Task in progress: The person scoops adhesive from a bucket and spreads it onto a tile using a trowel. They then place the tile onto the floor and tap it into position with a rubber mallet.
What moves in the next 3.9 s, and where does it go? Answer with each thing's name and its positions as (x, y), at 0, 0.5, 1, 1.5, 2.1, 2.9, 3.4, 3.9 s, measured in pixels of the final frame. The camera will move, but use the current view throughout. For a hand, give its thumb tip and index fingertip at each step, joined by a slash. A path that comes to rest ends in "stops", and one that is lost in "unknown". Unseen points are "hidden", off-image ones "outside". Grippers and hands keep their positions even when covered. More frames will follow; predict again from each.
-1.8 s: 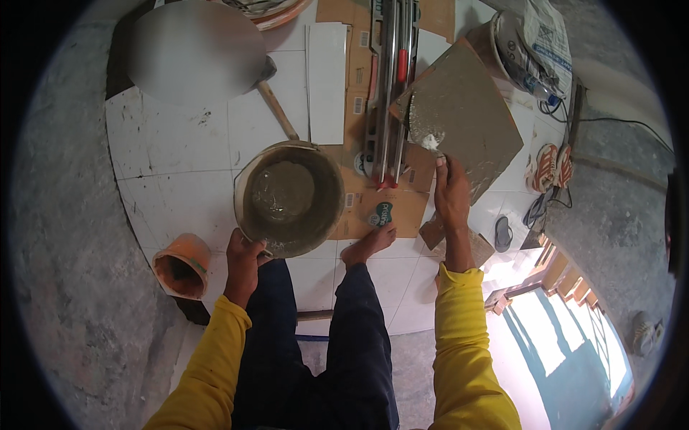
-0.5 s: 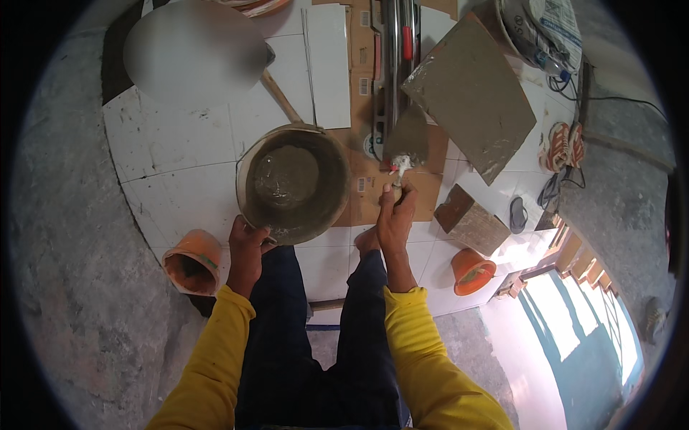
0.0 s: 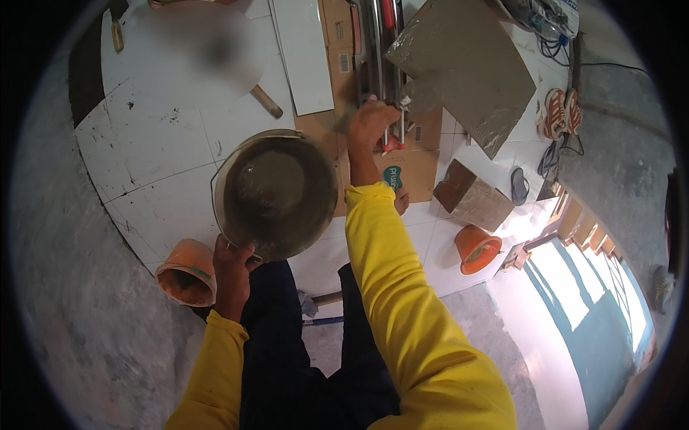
dark adhesive bucket: (276, 195) (249, 196) (327, 184) (327, 189) (309, 194) stops
pointed trowel with wooden handle: (412, 100) (380, 108) (338, 199) (369, 199) (369, 199) (369, 199) hidden hidden
large white tile with adhesive-coated back: (465, 67) (465, 67) (465, 67) (465, 67) (461, 71) (456, 183) (401, 234) (374, 270)
left hand: (250, 244)/(242, 232) (224, 243)/(217, 228) (295, 215)/(291, 198) (289, 199)/(280, 185) outside/(402, 1) (353, 98)/(353, 116) (288, 191)/(295, 194) (389, 338)/(374, 338)
right hand: (361, 100)/(387, 100) (341, 128)/(365, 124) (348, 227)/(354, 213) (520, 164)/(516, 156) (504, 128)/(495, 119) (512, 241)/(509, 223) (455, 296)/(451, 279) (397, 337)/(403, 315)

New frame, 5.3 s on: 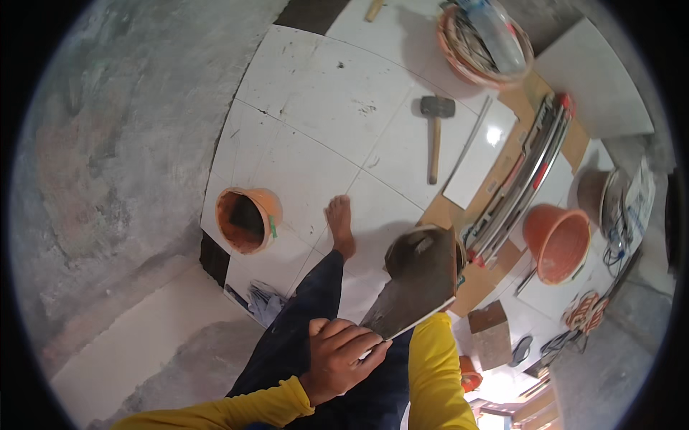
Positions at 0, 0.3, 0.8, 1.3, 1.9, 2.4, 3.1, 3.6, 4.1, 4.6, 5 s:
large white tile with adhesive-coated back: (418, 290) (401, 251) (275, 127) (261, 50) (326, 11) (329, 14) (331, 10) stops
left hand: (383, 347)/(376, 344) (287, 274)/(273, 271) (157, 148)/(155, 149) (178, 91)/(186, 99) (285, 39)/(291, 44) (294, 39)/(299, 46) (294, 32)/(297, 39) (298, 32)/(302, 38) stops
right hand: (436, 248)/(427, 247) (455, 231)/(447, 230) (381, 102)/(388, 106) outside outside outside outside outside stops

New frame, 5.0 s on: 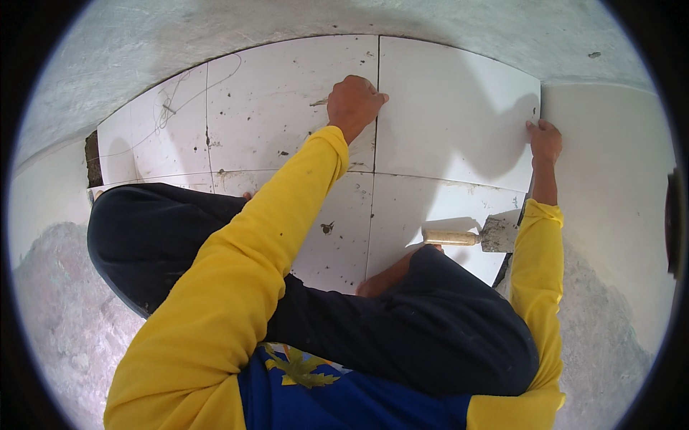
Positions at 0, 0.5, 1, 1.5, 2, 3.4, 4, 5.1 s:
rubber mallet: (321, 329) (321, 329) (321, 329) (321, 329) hidden (494, 133) (500, 150) (485, 153)
left hand: (385, 98)/(373, 101) (374, 96)/(358, 95) (436, 161)/(463, 130) unknown
right hand: (528, 121)/(540, 121) (537, 128)/(542, 126) (500, 262)/(497, 265) (286, 319)/(285, 320) (407, 226)/(423, 232) (470, 174)/(472, 182) (465, 187)/(467, 194) (452, 198)/(454, 203)

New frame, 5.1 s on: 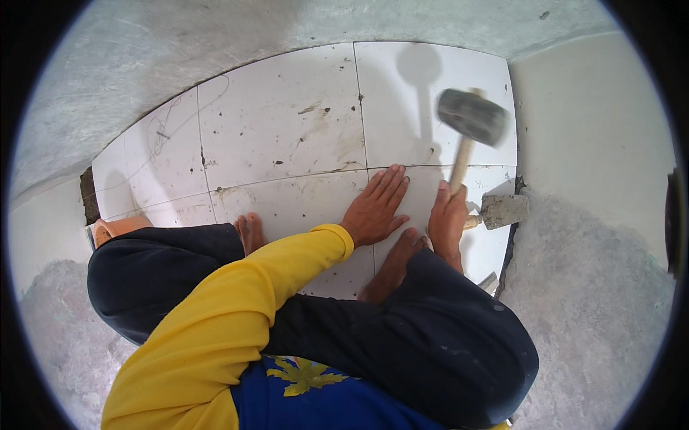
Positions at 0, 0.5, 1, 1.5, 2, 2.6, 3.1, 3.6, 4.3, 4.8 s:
rubber mallet: (467, 135) (467, 134) (451, 120) (490, 125) (490, 110) (502, 122) (485, 113) (495, 117) (518, 138) (488, 133)
left hand: (407, 218)/(405, 179) (411, 219)/(406, 179) (405, 211)/(405, 176) (403, 206)/(401, 167) (406, 192)/(409, 158) (409, 192)/(414, 158) (415, 199)/(418, 164) (418, 203)/(419, 165) (387, 150)/(391, 118) (384, 156)/(390, 115)
right hand: (444, 183)/(447, 189) (442, 184)/(448, 190) (434, 176)/(443, 184) (451, 159)/(453, 168) (456, 151)/(459, 162) (466, 155)/(467, 168) (458, 156)/(461, 165) (458, 151)/(463, 157) (462, 169)/(459, 178) (451, 175)/(454, 184)

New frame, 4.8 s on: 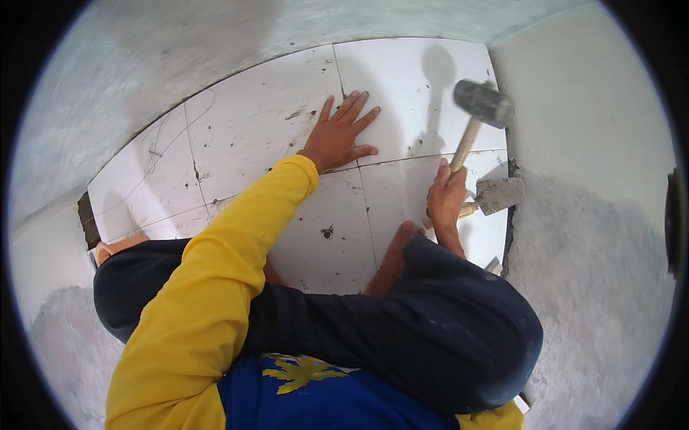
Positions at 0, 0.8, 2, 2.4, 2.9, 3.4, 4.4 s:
rubber mallet: (476, 119) (451, 100) (488, 96) (486, 93) (442, 92) (480, 111) (485, 115)
left hand: (375, 152)/(377, 111) (367, 163)/(372, 115) (378, 159)/(374, 110) (380, 154)/(374, 110) (381, 191)/(375, 155) (360, 146)/(354, 111) (373, 158)/(367, 105)
right hand: (443, 164)/(447, 173) (432, 153)/(442, 160) (449, 130)/(439, 142) (455, 135)/(451, 144) (425, 143)/(432, 154) (444, 159)/(444, 170) (443, 153)/(441, 165)

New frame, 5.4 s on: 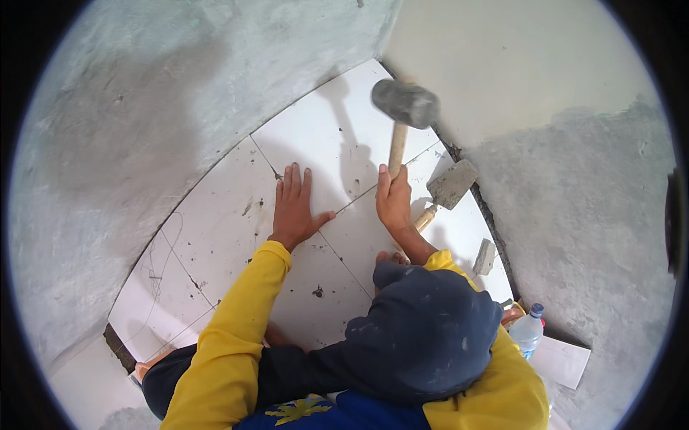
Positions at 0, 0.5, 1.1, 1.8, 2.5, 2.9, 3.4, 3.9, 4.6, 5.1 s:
rubber mallet: (402, 120) (383, 108) (356, 140) (362, 139) (346, 158) (354, 158) (349, 161) (394, 110) (401, 153) (385, 157)
right hand: (380, 166)/(388, 176) (376, 163)/(383, 170) (370, 174)/(382, 178) (374, 171)/(390, 171) (369, 185)/(388, 179) (375, 184)/(398, 184) (375, 178)/(398, 178) (401, 149)/(415, 165) (409, 185)/(413, 200) (388, 195)/(395, 206)

